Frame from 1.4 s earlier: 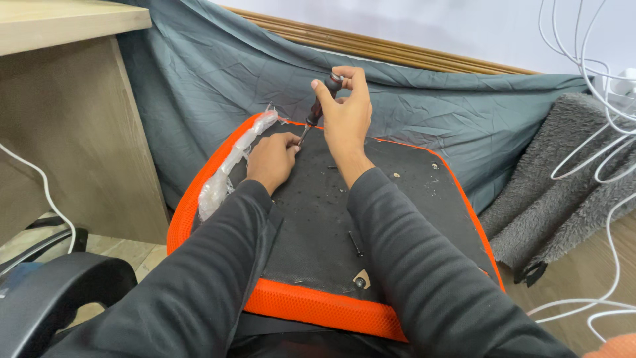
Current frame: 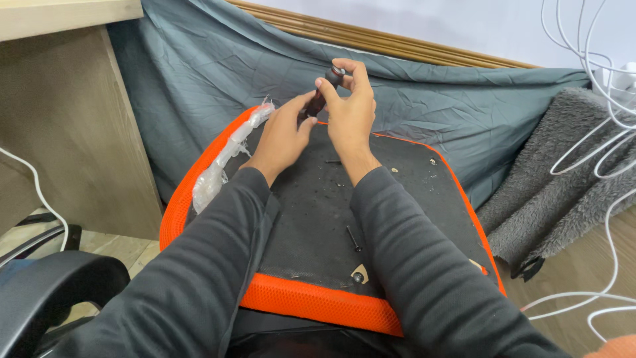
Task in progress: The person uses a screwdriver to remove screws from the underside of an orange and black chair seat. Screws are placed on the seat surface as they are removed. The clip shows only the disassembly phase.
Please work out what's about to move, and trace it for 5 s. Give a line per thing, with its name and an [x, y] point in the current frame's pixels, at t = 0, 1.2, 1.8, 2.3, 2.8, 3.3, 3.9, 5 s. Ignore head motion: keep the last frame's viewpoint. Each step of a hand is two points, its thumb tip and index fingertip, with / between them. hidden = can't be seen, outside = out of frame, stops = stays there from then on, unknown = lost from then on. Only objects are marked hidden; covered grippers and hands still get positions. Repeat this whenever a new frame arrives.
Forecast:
screwdriver with red and black handle: [317, 102] [321, 101] [316, 106] [319, 103] [319, 104] [316, 103] [317, 110] [347, 138]
left hand: [314, 121]/[314, 90] [316, 120]/[314, 109] [295, 140]/[298, 137] [295, 141]/[297, 141] [297, 143]/[296, 145] [296, 145]/[297, 140] [298, 149]/[302, 139] [304, 146]/[299, 145]
right hand: [319, 82]/[337, 65] [327, 82]/[344, 61] [319, 79]/[334, 63] [329, 79]/[334, 60] [328, 76]/[334, 62] [328, 82]/[328, 63] [324, 90]/[329, 73] [367, 122]/[373, 112]

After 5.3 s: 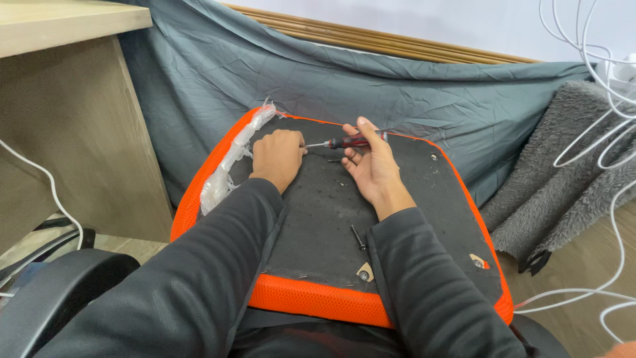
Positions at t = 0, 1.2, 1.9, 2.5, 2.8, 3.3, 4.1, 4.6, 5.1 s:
screwdriver with red and black handle: [345, 142] [344, 146] [332, 142] [334, 143] [335, 144] [336, 142] [331, 134] [327, 132] [320, 120]
black screw: [302, 147] [290, 150] stops
left hand: [305, 149]/[299, 149] [281, 154]/[286, 135] [285, 152]/[289, 135] [286, 153]/[289, 134] [290, 156]/[291, 134] [289, 155]/[290, 133] [284, 153]/[289, 134] [285, 153]/[290, 134] [281, 144]/[289, 129]
right hand: [362, 122]/[360, 120] [358, 130]/[361, 144] [338, 128]/[342, 138] [344, 127]/[347, 133] [346, 126]/[349, 133] [350, 124]/[353, 130] [343, 112]/[349, 114] [329, 112]/[342, 111] [309, 108]/[331, 92]

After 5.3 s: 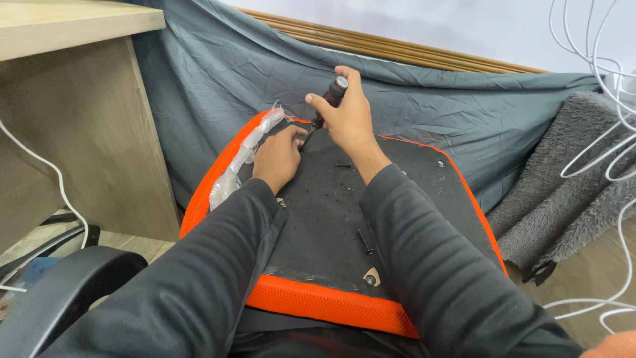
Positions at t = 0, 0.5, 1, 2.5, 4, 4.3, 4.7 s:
left hand: [295, 141]/[303, 135] [304, 147]/[304, 139] [296, 149]/[305, 138] [308, 135]/[311, 132] [306, 143]/[305, 138] stops
right hand: [309, 101]/[336, 73] [318, 95]/[338, 60] [314, 88]/[336, 57] [314, 97]/[341, 62] [321, 87]/[335, 58] [328, 82]/[346, 66] [319, 84]/[338, 65]

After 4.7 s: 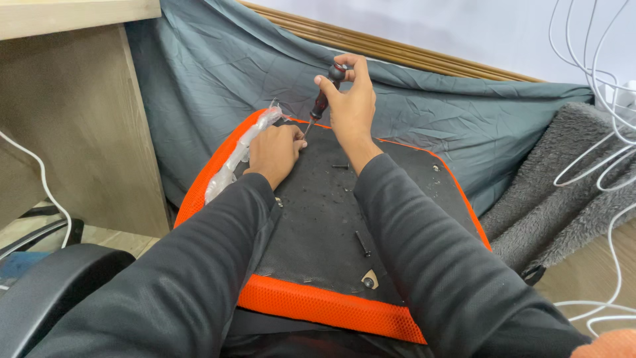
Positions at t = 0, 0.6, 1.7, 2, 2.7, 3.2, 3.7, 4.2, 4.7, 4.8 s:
left hand: [305, 143]/[299, 139] [305, 143]/[296, 142] [304, 144]/[301, 143] [304, 143]/[299, 140] [306, 131]/[308, 125] [307, 132]/[302, 129] [301, 139]/[302, 133] [304, 143]/[298, 140] stops
right hand: [318, 82]/[338, 64] [318, 77]/[328, 53] [325, 68]/[340, 63] [315, 64]/[325, 57] [315, 66]/[331, 63] [311, 66]/[325, 53] [321, 61]/[327, 47] [317, 63]/[323, 55] [315, 72]/[332, 63] [317, 72]/[332, 65]

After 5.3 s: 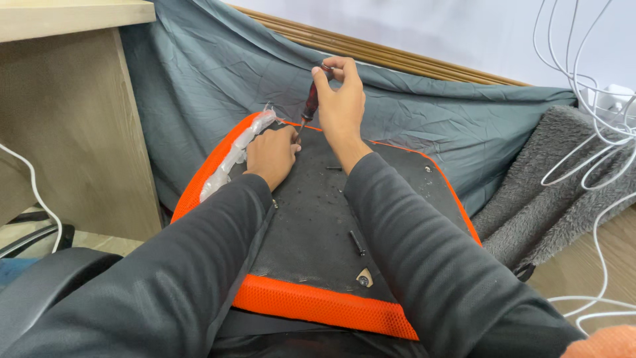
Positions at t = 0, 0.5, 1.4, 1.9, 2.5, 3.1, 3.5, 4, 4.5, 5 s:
screwdriver with red and black handle: [310, 105] [310, 106] [310, 105] [306, 105] [312, 104] [313, 107] [309, 107] [325, 115] [339, 127] [334, 141]
left hand: [299, 147]/[293, 145] [300, 148]/[291, 146] [294, 150]/[293, 147] [296, 149]/[291, 149] [293, 146]/[298, 143] [298, 146]/[293, 144] [299, 147]/[291, 145] [287, 160]/[290, 134] stops
right hand: [316, 69]/[327, 63] [313, 68]/[329, 68] [312, 68]/[325, 66] [311, 69]/[318, 67] [326, 67]/[329, 63] [318, 69]/[331, 69] [319, 74]/[321, 62] [333, 97]/[354, 74] [351, 113]/[376, 96] [344, 135]/[379, 120]

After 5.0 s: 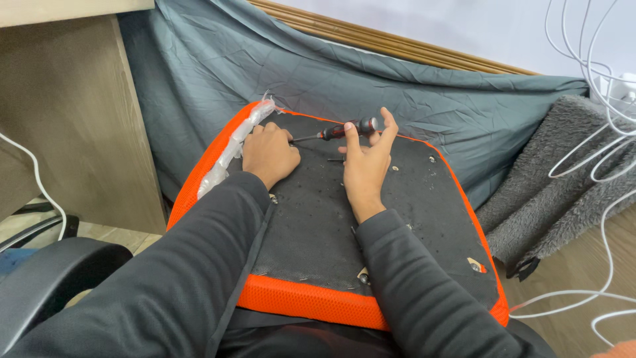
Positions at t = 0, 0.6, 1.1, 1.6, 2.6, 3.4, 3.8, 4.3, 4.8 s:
screwdriver with red and black handle: [337, 131] [333, 141] [338, 143] [334, 144] [333, 124] [316, 94] [314, 93] [307, 89] [306, 92]
left hand: [290, 150]/[288, 139] [287, 148]/[287, 140] [286, 151]/[290, 144] [286, 149]/[293, 142] [285, 150]/[293, 137] [301, 128]/[305, 124] [299, 132]/[302, 127] [298, 135]/[296, 129] [298, 137]/[297, 131]
right hand: [347, 125]/[384, 109] [334, 133]/[353, 124] [330, 133]/[336, 135] [322, 137]/[327, 143] [319, 114]/[327, 132] [302, 82]/[334, 53] [308, 78]/[332, 47] [305, 77]/[320, 41] [297, 74]/[316, 47]

